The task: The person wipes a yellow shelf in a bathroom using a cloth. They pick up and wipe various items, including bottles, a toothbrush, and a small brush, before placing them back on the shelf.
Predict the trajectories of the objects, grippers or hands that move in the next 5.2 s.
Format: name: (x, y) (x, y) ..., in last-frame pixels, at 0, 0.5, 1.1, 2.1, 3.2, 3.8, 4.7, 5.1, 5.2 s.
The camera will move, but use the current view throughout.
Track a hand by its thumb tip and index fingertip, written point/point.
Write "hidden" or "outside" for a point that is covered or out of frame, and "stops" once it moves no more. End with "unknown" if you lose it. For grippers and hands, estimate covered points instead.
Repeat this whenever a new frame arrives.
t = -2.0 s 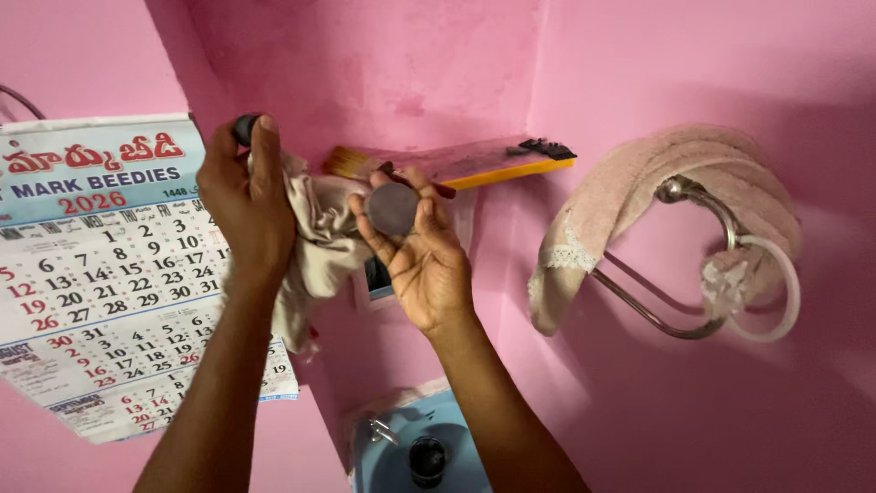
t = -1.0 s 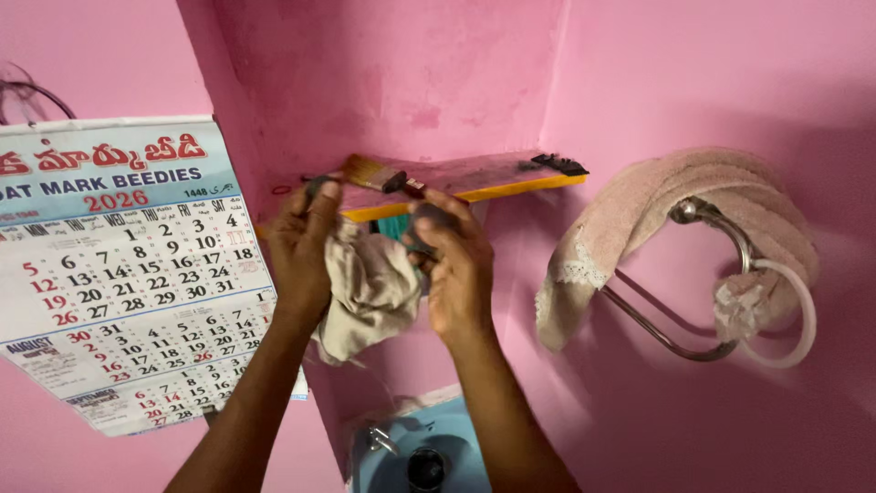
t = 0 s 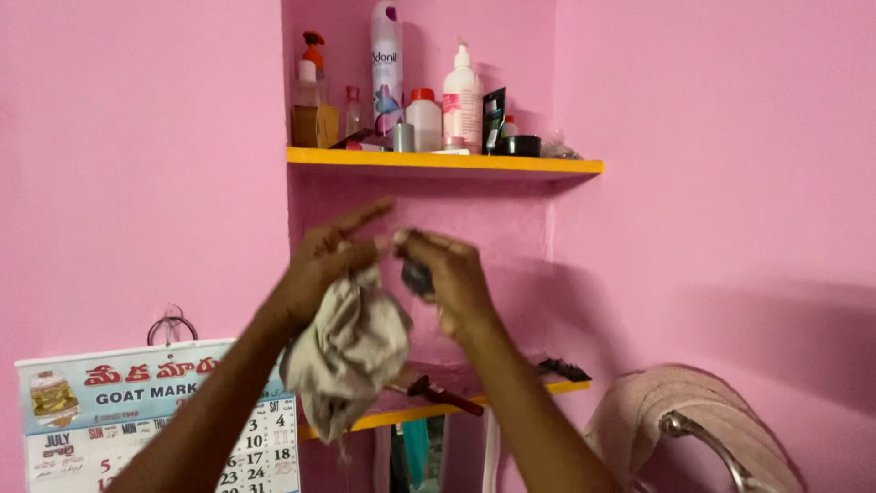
off-white cloth: (345, 349) (348, 247) (380, 232) (387, 227) (392, 221) (389, 223) stops
round dark tin: (418, 277) (459, 147) (446, 150) hidden hidden hidden hidden hidden hidden
small round cosmetic jar: (402, 240) (467, 119) hidden hidden hidden hidden hidden hidden hidden
left hand: (382, 249)/(390, 206) (396, 178)/(393, 134) (436, 161)/(428, 129) (436, 156)/(427, 158) (432, 141)/(422, 142) (431, 148)/(427, 144) (425, 155)/(428, 137) stops
right hand: (404, 237)/(397, 246) (447, 125)/(450, 125) (440, 123)/(450, 134) (445, 107)/(457, 121) (440, 138)/(457, 137) (439, 138)/(451, 139) (449, 119)/(453, 127) (461, 128)/(460, 123) (464, 134)/(461, 126)

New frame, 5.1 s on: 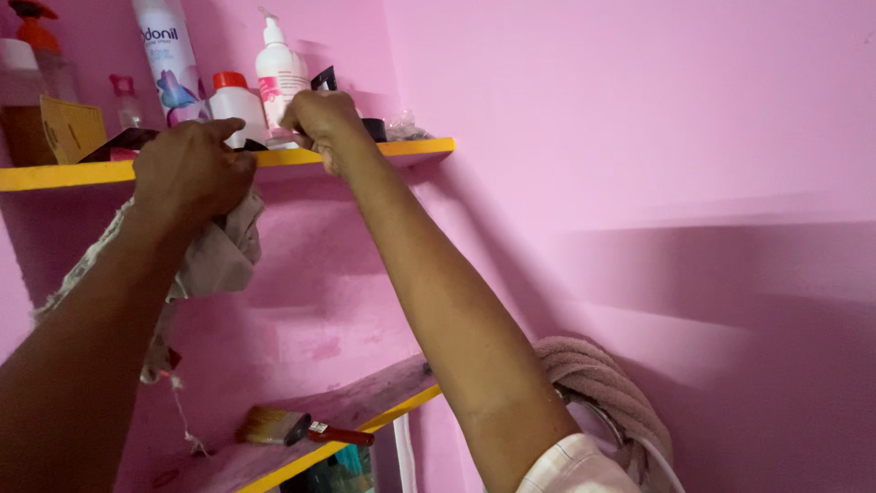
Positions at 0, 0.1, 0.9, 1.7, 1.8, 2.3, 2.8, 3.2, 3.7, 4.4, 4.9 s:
off-white cloth: (208, 253) (208, 253) (197, 262) (229, 321) (237, 357) (255, 474) (323, 474) (328, 468) outside (285, 445) (235, 389)
black trimmer comb attachments: hidden hidden hidden (450, 388) (450, 388) (450, 388) (425, 380) (412, 376) (366, 374) (321, 330) (302, 257)
left hand: (246, 153)/(241, 126) (245, 152)/(242, 126) (243, 157)/(254, 137) (229, 189)/(212, 205) (220, 215)/(209, 235) (235, 389)/(231, 381) (348, 384)/(338, 374) (350, 375)/(331, 366) (352, 398)/(336, 360) (324, 346)/(296, 332) (275, 285)/(264, 250)
right hand: (291, 117)/(289, 111) (296, 124)/(292, 115) (298, 132)/(309, 116) (250, 249)/(254, 218) (259, 284)/(251, 257) (250, 389)/(230, 374) (408, 371)/(430, 355) (418, 380)/(406, 371) (369, 362)/(369, 335) (324, 328)/(321, 309) (310, 254)/(320, 229)

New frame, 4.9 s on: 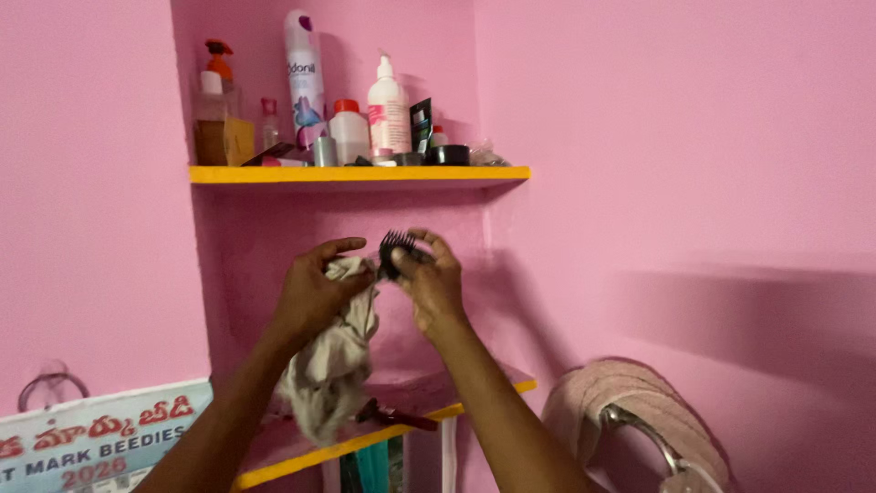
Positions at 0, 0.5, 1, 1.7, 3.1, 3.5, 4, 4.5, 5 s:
off-white cloth: (333, 353) (335, 360) (346, 343) (356, 231) (436, 245) (444, 244) (404, 278) (288, 439) (281, 459)
paintbrush with red handle: (375, 412) (375, 412) (375, 412) (375, 412) (375, 412) (375, 412) (375, 412) (375, 412) (351, 415)
black trimmer comb attachments: (397, 253) (390, 269) (403, 261) (487, 149) (494, 163) (494, 163) hidden hidden hidden
left hand: (371, 274)/(364, 245) (366, 271)/(372, 276) (378, 257)/(380, 267) (451, 192)/(449, 168) (476, 201)/(476, 164) (480, 186)/(475, 158) (412, 295)/(405, 260) (309, 433)/(280, 423) (287, 424)/(268, 423)
right hand: (398, 252)/(407, 232) (403, 263)/(399, 242) (412, 256)/(408, 248) (496, 156)/(485, 143) (503, 180)/(504, 147) (500, 170)/(514, 147) (413, 290)/(408, 268) (318, 434)/(303, 408) (358, 424)/(371, 390)

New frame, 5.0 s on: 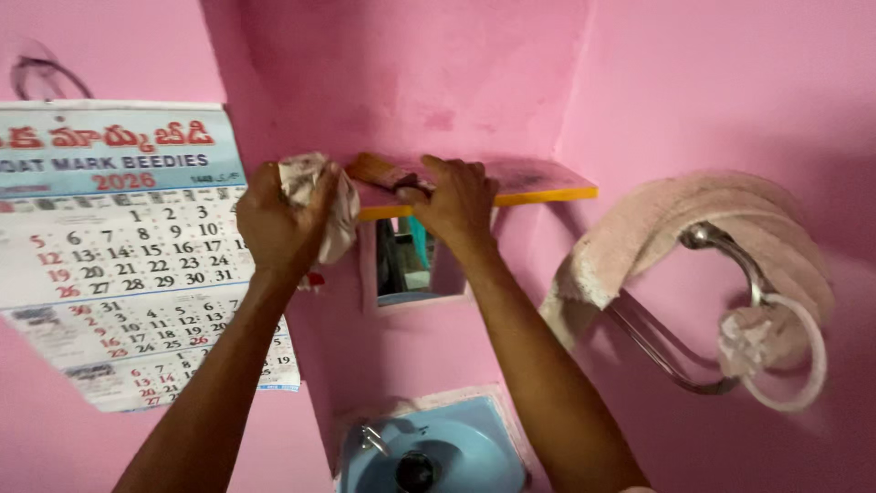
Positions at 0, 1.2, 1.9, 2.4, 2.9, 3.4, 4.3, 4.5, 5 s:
off-white cloth: (320, 208) (321, 250) (340, 244) (342, 223) (372, 202) (363, 193) (410, 200) (362, 203) (416, 244)
paintbrush with red handle: (400, 178) (353, 129) (354, 143) (319, 114) (412, 106) (415, 185) (439, 159) stops
small black clip: hidden hidden hidden (405, 142) (465, 156) (462, 170) (454, 207) (393, 233) (416, 226)
left hand: (327, 173)/(306, 168) (324, 192)/(332, 185) (369, 164)/(362, 181) (357, 134)/(354, 150) (407, 141)/(381, 133) (414, 136)/(385, 130) (407, 147)/(388, 122) (375, 122)/(363, 106) (416, 186)/(415, 168)
right hand: (405, 194)/(423, 162) (370, 160)/(370, 139) (393, 187)/(416, 188) (392, 143)/(394, 134) (455, 162)/(457, 151) (457, 177)/(465, 156) (432, 202)/(420, 187) (397, 248)/(390, 227) (431, 235)/(429, 196)

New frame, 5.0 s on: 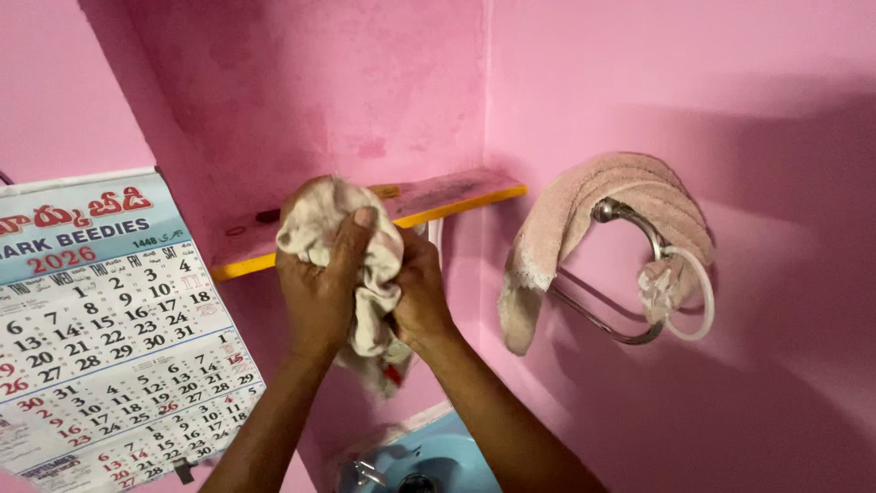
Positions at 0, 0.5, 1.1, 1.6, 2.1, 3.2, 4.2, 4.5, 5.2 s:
off-white cloth: (353, 267) (351, 292) (351, 260) (350, 143) outside (257, 120) (241, 334) (222, 344) (255, 320)
small black clip: (353, 251) (373, 240) hidden hidden outside hidden hidden hidden hidden
left hand: (339, 213)/(338, 198) (319, 212)/(323, 211) (354, 207)/(354, 200) outside outside (211, 14)/(235, 33) (232, 279)/(224, 269) (197, 290)/(191, 275) (242, 258)/(240, 245)
right hand: (368, 257)/(360, 221) (370, 251)/(359, 228) (372, 228)/(332, 161) (328, 13)/outside outside (325, 14)/(315, 8) (292, 232)/(283, 213) (230, 249)/(223, 242) (244, 248)/(241, 237)

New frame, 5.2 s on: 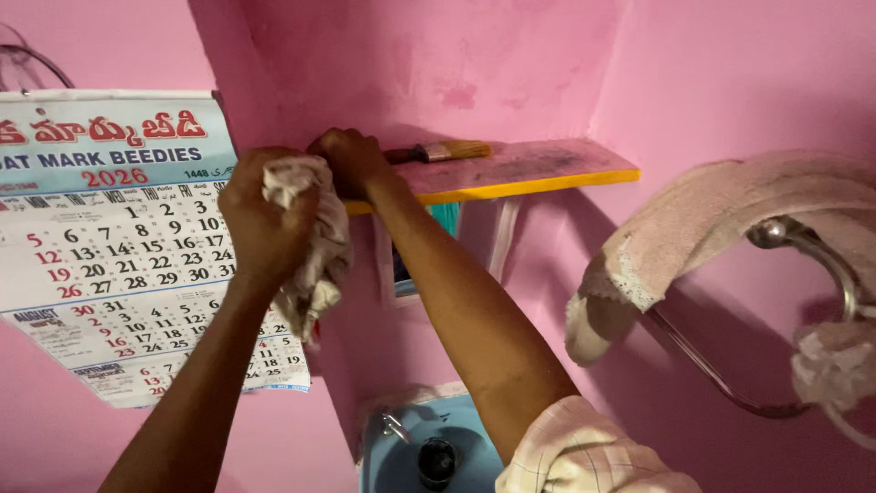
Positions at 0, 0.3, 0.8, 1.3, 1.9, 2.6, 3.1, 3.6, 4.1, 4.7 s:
off-white cloth: (315, 246) (314, 247) (328, 243) (310, 281) (306, 299) (317, 259) (314, 270) outside outside outside
small reddish ring: hidden hidden hidden hidden hidden hidden (390, 128) outside outside outside
left hand: (310, 178)/(310, 165) (314, 188)/(308, 166) (328, 160)/(324, 177) (314, 211)/(288, 144) (317, 205)/(308, 167) (331, 184)/(319, 169) (332, 169)/(339, 150) outside outside outside
right hand: (310, 171)/(309, 159) (334, 118)/(330, 116) (391, 130)/(389, 124) (355, 138)/(339, 129) (345, 164)/(342, 161) (338, 174)/(331, 163) (403, 131)/(398, 119) outside outside outside

